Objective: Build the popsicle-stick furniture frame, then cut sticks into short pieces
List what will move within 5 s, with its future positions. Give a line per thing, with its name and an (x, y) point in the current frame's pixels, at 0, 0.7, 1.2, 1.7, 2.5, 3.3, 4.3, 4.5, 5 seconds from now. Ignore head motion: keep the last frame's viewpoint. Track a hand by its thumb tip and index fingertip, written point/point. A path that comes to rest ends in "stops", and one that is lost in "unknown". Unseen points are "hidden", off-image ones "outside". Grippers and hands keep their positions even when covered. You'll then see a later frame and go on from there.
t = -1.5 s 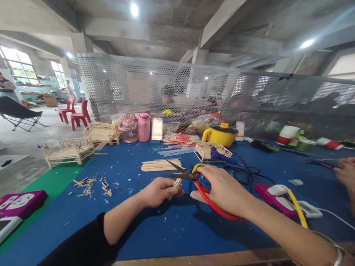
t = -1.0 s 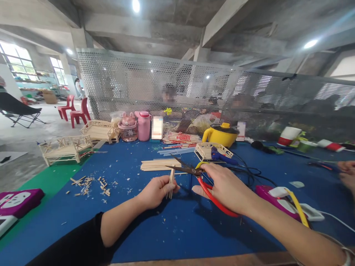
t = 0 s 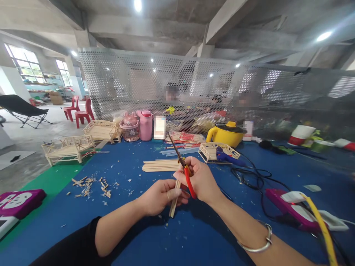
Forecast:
scissors with red and yellow handles: (185, 167) (200, 161) (191, 170) (193, 173) (202, 163) (241, 193) stops
small bundle of wooden sticks: (175, 197) (171, 181) (169, 183) (171, 180) hidden (145, 160) (149, 170) (157, 178) (159, 183)
long wooden stick: hidden hidden hidden hidden hidden (175, 174) (173, 169) (168, 170) (167, 172)
left hand: (185, 188)/(187, 194) (175, 181)/(178, 184) (174, 179)/(179, 186) (175, 181)/(178, 185) (152, 170)/(157, 171) (149, 154)/(151, 155) (154, 162)/(155, 162) (163, 170)/(165, 170) (168, 175)/(169, 177)
right hand: (175, 174)/(181, 169) (185, 173)/(189, 172) (196, 179)/(192, 173) (198, 176)/(204, 180) (201, 167)/(207, 169) (192, 175)/(190, 178) (176, 169)/(170, 172) (171, 172)/(164, 174) (170, 174)/(162, 156)

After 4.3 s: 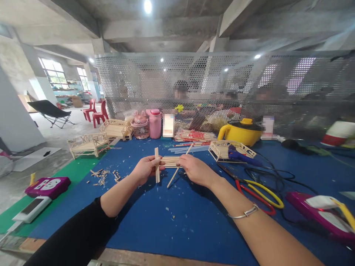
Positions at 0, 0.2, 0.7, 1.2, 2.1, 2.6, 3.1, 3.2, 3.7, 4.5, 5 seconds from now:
small bundle of wooden sticks: (157, 166) (164, 173) (167, 178) (161, 164) (160, 163) (161, 162) (162, 163) (162, 162) (159, 167) (161, 172) (160, 182)
long wooden stick: (180, 166) (175, 166) (174, 168) (157, 152) (158, 153) (158, 152) (159, 152) (159, 152) (158, 150) (163, 149) (168, 160)
left hand: (161, 158)/(163, 158) (170, 166)/(172, 166) (175, 171)/(176, 173) (162, 157)/(163, 156) (164, 159)/(163, 158) (166, 159)/(164, 157) (166, 159)/(165, 158) (167, 159)/(165, 158) (162, 149)/(163, 150) (164, 151)/(165, 156) (172, 159)/(171, 166)
right hand: (183, 165)/(177, 168) (178, 168)/(171, 169) (177, 170)/(169, 151) (168, 184)/(171, 174) (164, 181)/(170, 181) (166, 178)/(169, 180) (165, 175)/(167, 182) (164, 175)/(166, 181) (157, 180)/(158, 187) (154, 181)/(157, 190) (201, 187)/(216, 177)

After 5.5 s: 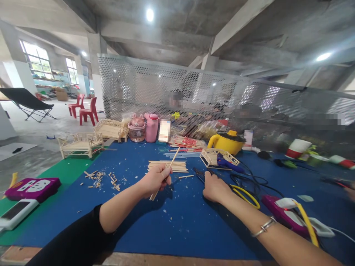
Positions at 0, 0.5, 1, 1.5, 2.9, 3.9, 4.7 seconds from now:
dark blue cutting pliers: (201, 177) (194, 177) (186, 179) (185, 180) (206, 175) (200, 166) (200, 166)
small bundle of wooden sticks: (158, 187) (157, 189) (157, 190) (157, 191) (167, 183) (171, 177) (176, 183)
left hand: (171, 168)/(171, 173) (171, 168)/(171, 174) (174, 170)/(173, 176) (176, 172)/(173, 178) (177, 170)/(178, 168) (167, 177)/(170, 180) (172, 182)/(172, 185)
right hand: (209, 191)/(207, 180) (206, 189)/(188, 179) (201, 193)/(182, 173) (197, 196)/(182, 182) (210, 183)/(207, 177) (193, 168)/(203, 161) (201, 182)/(190, 174)

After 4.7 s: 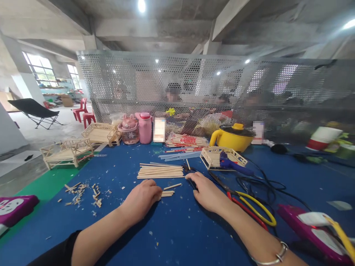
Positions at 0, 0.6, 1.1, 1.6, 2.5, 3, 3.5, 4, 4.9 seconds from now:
small bundle of wooden sticks: (166, 194) (130, 196) stops
short wooden stick piece: (188, 164) (184, 161) (171, 185) (167, 176) (165, 186) (164, 187) (162, 187) (160, 183) (162, 175)
left hand: (161, 193)/(162, 195) (151, 178)/(151, 181) (156, 168)/(157, 169) (157, 163)/(166, 169) (165, 175)/(166, 169) (166, 177)/(164, 168) (162, 172)/(159, 161) (162, 173)/(152, 156) (169, 181)/(171, 177)
right hand: (198, 190)/(186, 180) (188, 163)/(189, 166) (178, 187)/(176, 189) (169, 178)/(169, 185) (168, 190)/(170, 197) (164, 192)/(168, 204) (161, 195)/(161, 202) (161, 191)/(163, 202) (162, 190)/(162, 197)

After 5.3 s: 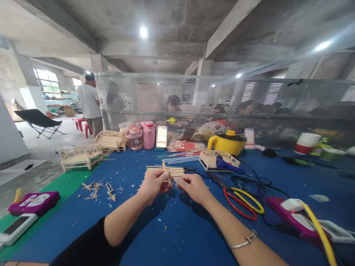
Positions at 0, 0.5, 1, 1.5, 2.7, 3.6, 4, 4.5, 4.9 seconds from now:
dark blue cutting pliers: (194, 171) (194, 171) (194, 171) (194, 178) (184, 162) (185, 173) (186, 182) (185, 186) (185, 186)
short wooden stick piece: (166, 171) (176, 180) (173, 179) (171, 176) (172, 175) (165, 176) (166, 182) stops
left hand: (173, 171)/(173, 175) (182, 191)/(180, 194) (179, 186)/(178, 190) (176, 181)/(177, 183) (179, 181)/(178, 186) (169, 181)/(169, 183) (172, 183)/(171, 187) (172, 187)/(172, 190) (172, 187)/(172, 192)
right hand: (174, 179)/(177, 188) (173, 181)/(175, 185) (172, 181)/(173, 184) (200, 178)/(200, 170) (189, 170)/(189, 167) (193, 187)/(178, 166) (199, 196)/(179, 174) (198, 197)/(179, 178) (198, 198)/(179, 178)

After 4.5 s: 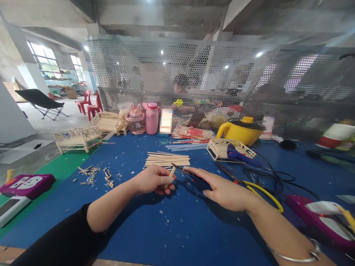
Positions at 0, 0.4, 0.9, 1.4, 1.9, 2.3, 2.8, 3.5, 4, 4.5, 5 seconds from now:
dark blue cutting pliers: (192, 177) (192, 177) (189, 177) (192, 174) (203, 163) (207, 161) (209, 163) (194, 180) (193, 180) (192, 183) (191, 183)
short wooden stick piece: (171, 174) (171, 174) (169, 172) (169, 171) (165, 164) (157, 156) (169, 164) (173, 167) (172, 164) (173, 168) (175, 168)
left hand: (178, 179)/(176, 181) (178, 180)/(176, 183) (175, 177)/(170, 184) (175, 175)/(169, 181) (171, 167)/(170, 170) (164, 158)/(162, 160) (174, 169)/(174, 169) (180, 175)/(174, 182) (178, 169)/(176, 175) (177, 171)/(175, 178) (180, 174)/(174, 184)
right hand: (207, 192)/(185, 168) (207, 192)/(186, 169) (200, 191)/(184, 171) (201, 192)/(183, 180) (213, 176)/(213, 154) (219, 176)/(218, 153) (215, 177)/(205, 157) (211, 195)/(184, 174) (204, 193)/(180, 174) (203, 195)/(179, 177) (204, 198)/(181, 176)

